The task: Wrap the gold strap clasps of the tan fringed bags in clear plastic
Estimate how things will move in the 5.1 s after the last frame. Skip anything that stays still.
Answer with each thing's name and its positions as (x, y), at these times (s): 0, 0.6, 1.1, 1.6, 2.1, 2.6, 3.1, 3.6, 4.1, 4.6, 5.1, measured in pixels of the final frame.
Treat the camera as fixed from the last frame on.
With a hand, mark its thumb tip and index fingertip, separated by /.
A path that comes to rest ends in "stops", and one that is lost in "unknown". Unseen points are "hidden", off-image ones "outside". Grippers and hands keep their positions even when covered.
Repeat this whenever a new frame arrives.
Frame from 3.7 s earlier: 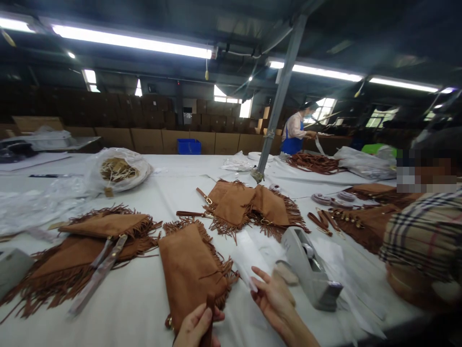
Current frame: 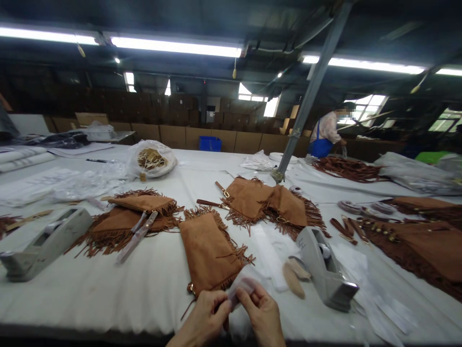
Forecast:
tan fringed bag with wrist strap: (210, 254) (212, 246) (208, 244) (209, 243) (206, 242) (206, 244) stops
long clear plastic sleeve: (243, 287) (266, 246) (248, 244) (244, 240) (235, 240) (230, 250) (225, 258) (222, 254) (233, 259) (232, 258) (236, 261)
left hand: (230, 298)/(228, 320) (231, 288)/(231, 287) (221, 277)/(220, 290) (214, 281)/(217, 281) (211, 271)/(211, 280) (214, 271)/(215, 279) (210, 269)/(212, 279) (210, 271)/(211, 280) (211, 274)/(213, 280) (212, 284)/(216, 290) (217, 280)/(214, 286)
right hand: (238, 285)/(237, 279) (257, 244)/(255, 241) (236, 253)/(236, 251) (223, 263)/(222, 270) (212, 271)/(212, 276) (210, 284)/(209, 271) (216, 271)/(213, 275) (213, 272)/(212, 275) (214, 272)/(215, 281) (216, 274)/(219, 276) (219, 274)/(222, 272)

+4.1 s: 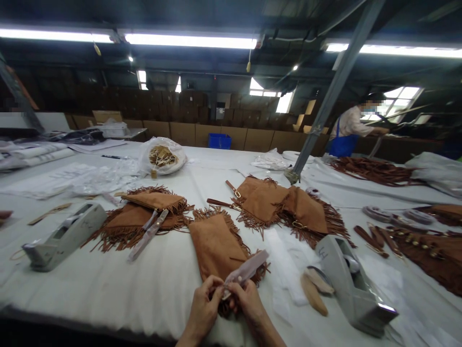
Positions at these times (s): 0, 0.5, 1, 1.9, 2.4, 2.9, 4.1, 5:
long clear plastic sleeve: (247, 269) (246, 267) (250, 271) hidden hidden hidden (243, 271) (229, 268)
left hand: (224, 284)/(225, 290) (224, 294)/(228, 301) (230, 292)/(226, 297) unknown
right hand: (226, 281)/(227, 291) (229, 285)/(232, 286) (232, 285)/(235, 282) (382, 299)/(381, 293) (400, 317)/(412, 311) outside/(374, 339) (224, 289)/(233, 283) (235, 291)/(239, 283)

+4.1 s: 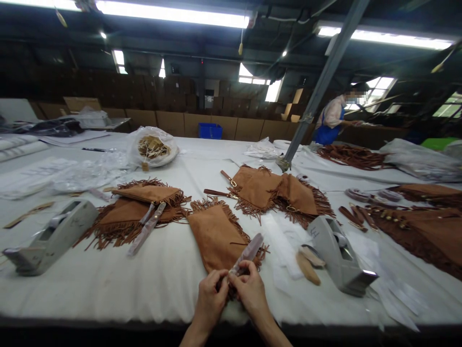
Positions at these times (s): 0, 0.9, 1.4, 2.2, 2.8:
tan fringed bag with wrist strap: (219, 239) (221, 240) (221, 240) (223, 246) (221, 249)
long clear plastic sleeve: (247, 254) (234, 253) (236, 254) (214, 240) (240, 261)
left hand: (227, 277)/(232, 275) (222, 269)/(220, 265) (224, 272)/(224, 270) (208, 264)/(200, 259) (224, 295)/(222, 281)
right hand: (231, 273)/(239, 267) (242, 273)/(244, 266) (228, 272)/(240, 255) (247, 275)/(245, 262) (228, 297)/(232, 262)

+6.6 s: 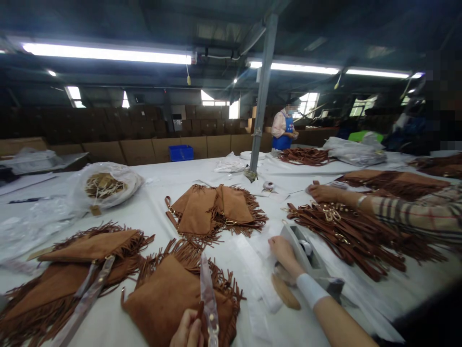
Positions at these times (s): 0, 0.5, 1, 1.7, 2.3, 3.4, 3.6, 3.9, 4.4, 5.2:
tan fringed bag with wrist strap: hidden hidden (173, 311) (169, 313) (165, 311) (166, 311) (166, 314) (165, 313) (164, 313) (159, 316)
long clear plastic sleeve: hidden hidden (207, 309) (202, 299) (202, 293) (200, 293) (199, 295) (198, 296) stops
small clear plastic wrap: (269, 245) (268, 249) (247, 252) outside (216, 300) (207, 302) (200, 317) (204, 329) (207, 333) (204, 321)
right hand: (271, 241)/(269, 246) (271, 241)/(269, 249) (253, 257)/(253, 252) outside/(199, 338) (210, 307)/(220, 290) (201, 317)/(206, 302) (194, 330)/(199, 309) (194, 342)/(199, 315) outside outside

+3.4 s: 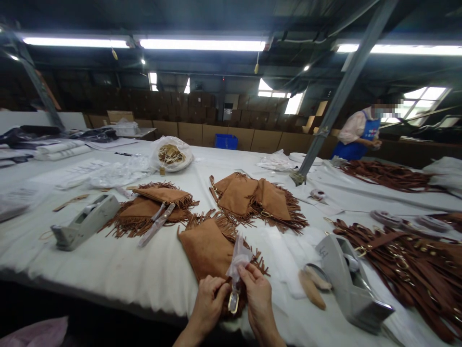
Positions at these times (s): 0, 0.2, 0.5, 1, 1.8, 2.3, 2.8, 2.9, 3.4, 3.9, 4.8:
small clear plastic wrap: (243, 260) (237, 267) (240, 275) (241, 279) (241, 269) (235, 270) (234, 283) (233, 282) (232, 286) (226, 278) (227, 279)
left hand: (228, 281)/(230, 293) (228, 283)/(230, 294) (227, 287)/(230, 294) (223, 294)/(224, 283) (225, 292)/(223, 275) (218, 303)/(224, 266) (219, 300)/(219, 298) (219, 300)/(217, 299) (220, 290)/(218, 292) (217, 284)/(216, 291) (226, 285)/(223, 292)
right hand: (238, 266)/(241, 261) (233, 271)/(235, 262) (233, 276)/(236, 265) (226, 281)/(227, 282) (227, 277)/(228, 287) (228, 279)/(229, 301) (222, 289)/(221, 286) (223, 286)/(222, 285) (222, 295)/(224, 276) (222, 281)/(223, 285) (225, 280)/(226, 287)

